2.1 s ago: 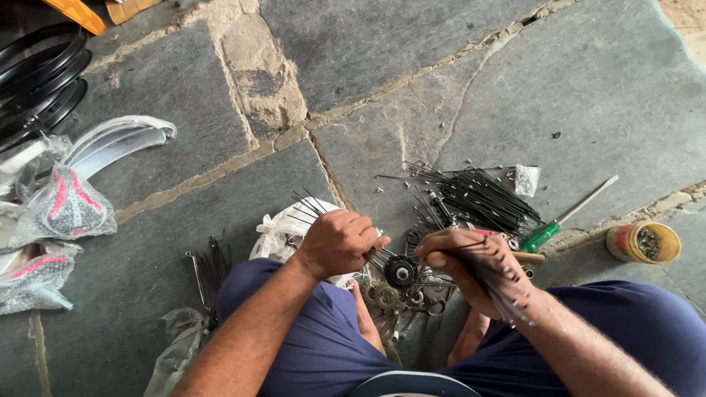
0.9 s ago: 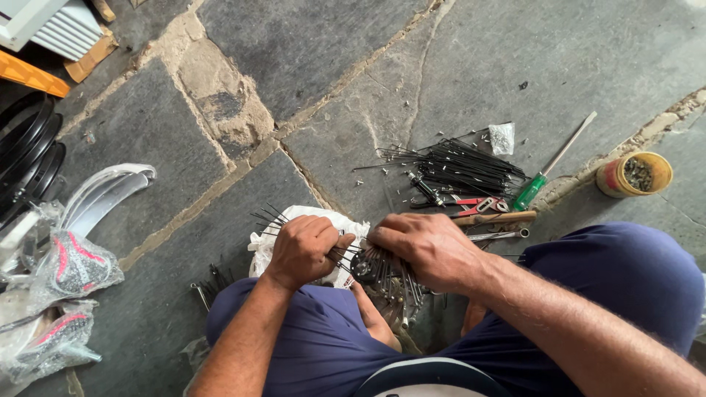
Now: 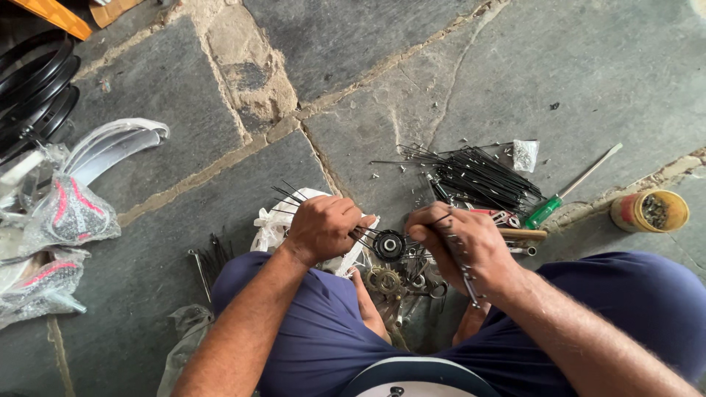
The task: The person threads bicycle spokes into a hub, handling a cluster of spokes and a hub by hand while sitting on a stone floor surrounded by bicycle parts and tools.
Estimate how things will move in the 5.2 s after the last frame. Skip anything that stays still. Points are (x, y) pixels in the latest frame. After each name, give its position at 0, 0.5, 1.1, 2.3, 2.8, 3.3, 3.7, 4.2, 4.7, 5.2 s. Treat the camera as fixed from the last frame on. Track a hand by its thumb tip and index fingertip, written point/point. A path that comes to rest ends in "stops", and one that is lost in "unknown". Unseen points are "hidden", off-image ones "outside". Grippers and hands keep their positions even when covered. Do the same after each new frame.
black bicycle hub with threaded spokes: (388, 246) (386, 240) (388, 239) (392, 222) (394, 221) (391, 216) (391, 215) (391, 214) stops
small bunch of loose black spokes: (456, 251) (459, 222) (437, 221) (470, 219) (457, 211) (458, 205) (447, 215) (452, 206) (452, 207) (435, 220)
left hand: (375, 218)/(349, 226) (372, 215)/(346, 222) (374, 214)/(347, 221) (371, 203)/(347, 214) (371, 201)/(348, 213) (367, 198)/(347, 210) (368, 196)/(346, 209) (366, 194)/(346, 207) stops
right hand: (412, 232)/(412, 228) (419, 211)/(425, 215) (406, 218)/(413, 224) (439, 203)/(429, 206) (427, 203)/(422, 202) (431, 191)/(427, 200) (418, 200)/(418, 204) (422, 190)/(420, 206) (420, 192)/(418, 203) (407, 207)/(409, 208)

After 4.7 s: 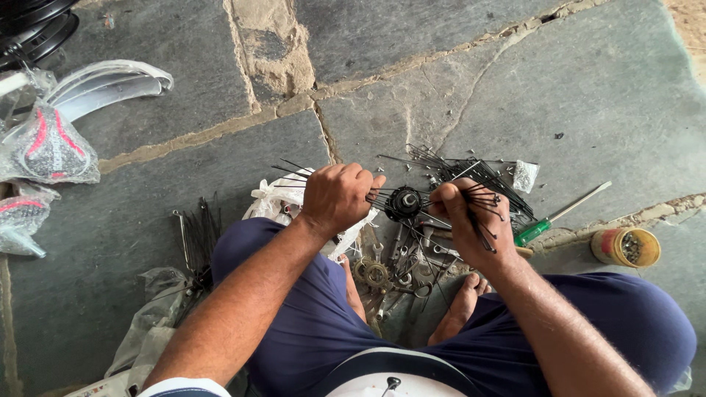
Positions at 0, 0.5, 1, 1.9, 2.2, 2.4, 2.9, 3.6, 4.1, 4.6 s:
black bicycle hub with threaded spokes: (405, 203) (405, 201) (407, 200) (411, 201) (413, 200) (409, 192) (413, 186) (421, 195) (423, 190) (423, 189)
small bunch of loose black spokes: (471, 207) (452, 218) (476, 220) (476, 219) (476, 216) (476, 216) (475, 214) (475, 212) (492, 213) (467, 205)
left hand: (383, 179)/(361, 191) (383, 178)/(361, 190) (386, 177)/(364, 189) (390, 176)/(368, 188) (390, 175)/(372, 187) (389, 170)/(370, 180) (389, 166)/(368, 172) (401, 171)/(383, 181) stops
right hand: (445, 188)/(436, 199) (428, 200)/(427, 202) (455, 209)/(449, 186) (444, 202)/(445, 192) (433, 206)/(440, 208) (430, 202)/(439, 204) (435, 199)/(441, 196) (462, 213)/(446, 194) (463, 208)/(458, 200) (443, 197)/(445, 191)

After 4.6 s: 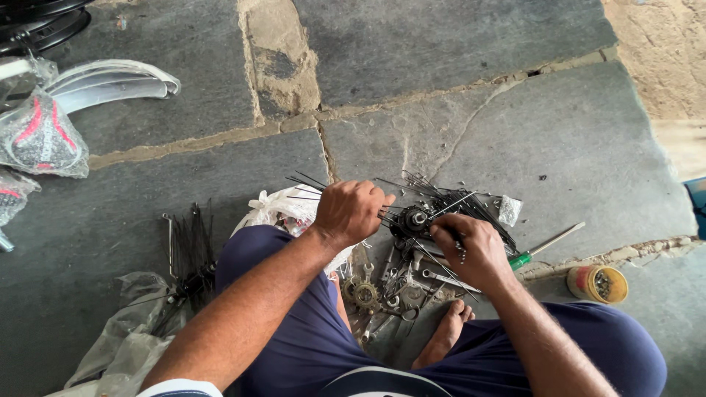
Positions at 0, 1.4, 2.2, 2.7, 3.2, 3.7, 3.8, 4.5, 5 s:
black bicycle hub with threaded spokes: (414, 221) (409, 213) (414, 214) (412, 211) (410, 211) (409, 232) (414, 240) (460, 235) (436, 236)
small bunch of loose black spokes: (455, 239) (594, 230) (521, 228) (475, 242) (482, 252) (543, 239) (535, 225) (496, 221) (473, 219)
left hand: (394, 198)/(373, 206) (391, 194)/(370, 204) (394, 193)/(374, 203) (391, 190)/(371, 202) (391, 191)/(370, 200) (404, 204)/(369, 205) (415, 210)/(378, 207) (479, 195)/(443, 175) (451, 192)/(402, 170)
right hand: (433, 230)/(434, 225) (574, 224)/(554, 218) (493, 223)/(481, 219) (454, 227)/(453, 219) (449, 236)/(433, 232) (525, 215)/(499, 219) (522, 202)/(495, 205) (461, 201)/(410, 219) (457, 201)/(431, 199)

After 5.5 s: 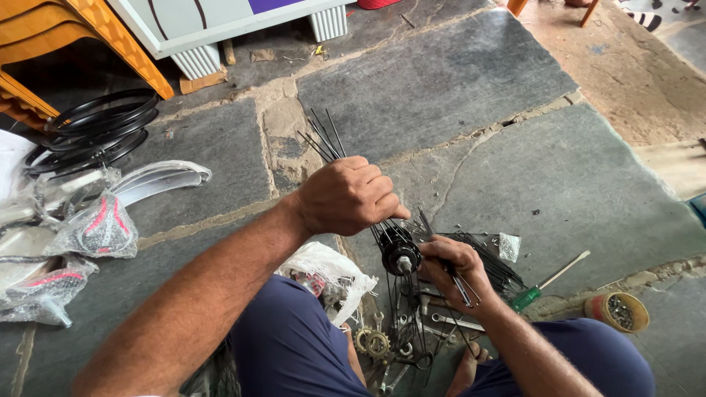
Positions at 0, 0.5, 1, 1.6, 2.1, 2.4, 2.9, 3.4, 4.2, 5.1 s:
black bicycle hub with threaded spokes: (399, 255) (400, 256) (402, 256) (398, 254) (411, 256) (382, 239) (415, 261) (433, 290) (385, 245) (377, 267)
small bunch of loose black spokes: (450, 268) (456, 260) (456, 271) (459, 270) (438, 283) (425, 290) (515, 237) (492, 256) (486, 254) (457, 243)
left hand: (407, 218)/(367, 205) (407, 223)/(368, 209) (408, 223)/(369, 210) (407, 221)/(365, 207) (420, 199)/(383, 207) (386, 195)/(346, 201) (389, 295)/(390, 238) (446, 325)/(439, 292) (402, 251)/(388, 263) (372, 223)/(378, 244)
right hand: (421, 261)/(418, 252) (426, 263)/(429, 249) (422, 265)/(423, 256) (424, 275)/(424, 263) (453, 227)/(389, 246) (407, 301)/(379, 290) (492, 265)/(496, 263) (473, 284)/(483, 285) (451, 250)/(440, 223) (433, 238)/(424, 234)

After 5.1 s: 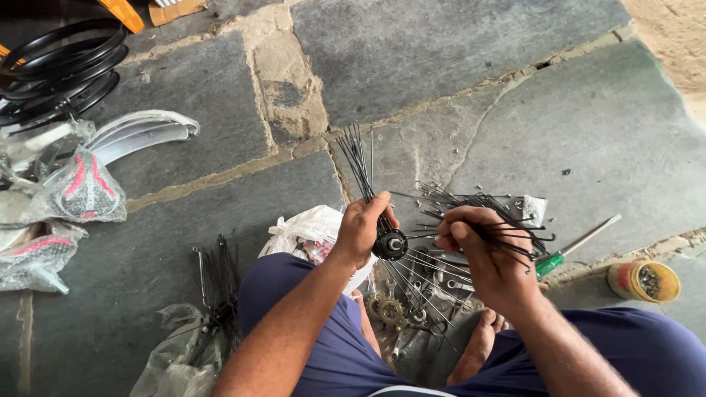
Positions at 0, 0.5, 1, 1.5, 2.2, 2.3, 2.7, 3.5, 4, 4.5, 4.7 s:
black bicycle hub with threaded spokes: (389, 244) (391, 247) (384, 241) (389, 243) (391, 227) (393, 228) (389, 222) (391, 221) (388, 217) stops
small bunch of loose black spokes: (491, 234) (431, 242) (444, 227) (432, 238) (459, 227) (442, 242) (493, 230) (434, 223) (462, 214) (433, 219) (429, 222)
left hand: (383, 194)/(391, 217) (389, 196)/(395, 217) (377, 190)/(385, 211) (381, 190)/(389, 212) (371, 181)/(381, 201) (371, 180)/(382, 201) (364, 179)/(378, 198) (365, 179)/(380, 198) (357, 176)/(374, 194) stops
right hand: (462, 227)/(450, 220) (411, 242)/(410, 226) (424, 223)/(416, 216) (416, 228)/(417, 219) (433, 226)/(425, 218) (419, 228)/(414, 218) (464, 219)/(442, 222) (411, 216)/(419, 217) (438, 204)/(426, 219) (409, 210)/(404, 224) (401, 215)/(402, 223)

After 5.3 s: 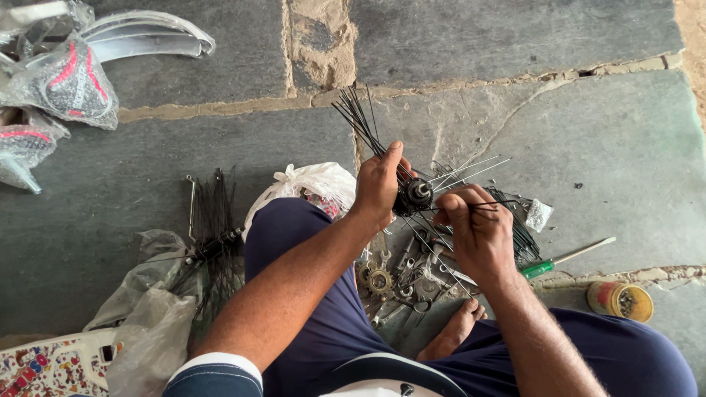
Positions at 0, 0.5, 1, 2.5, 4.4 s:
black bicycle hub with threaded spokes: (416, 193) (413, 190) (416, 185) (380, 191) (188, 172)
small bunch of loose black spokes: (469, 207) (462, 205) (575, 226) (540, 249) hidden
left hand: (395, 144)/(406, 168) (391, 142)/(402, 164) (386, 137)/(399, 161) (377, 103)/(378, 137) (176, 270)/(188, 272)
right hand: (449, 194)/(440, 204) (435, 199)/(450, 207) (536, 215)/(517, 208) (519, 221)/(520, 203) (489, 256)/(492, 254)

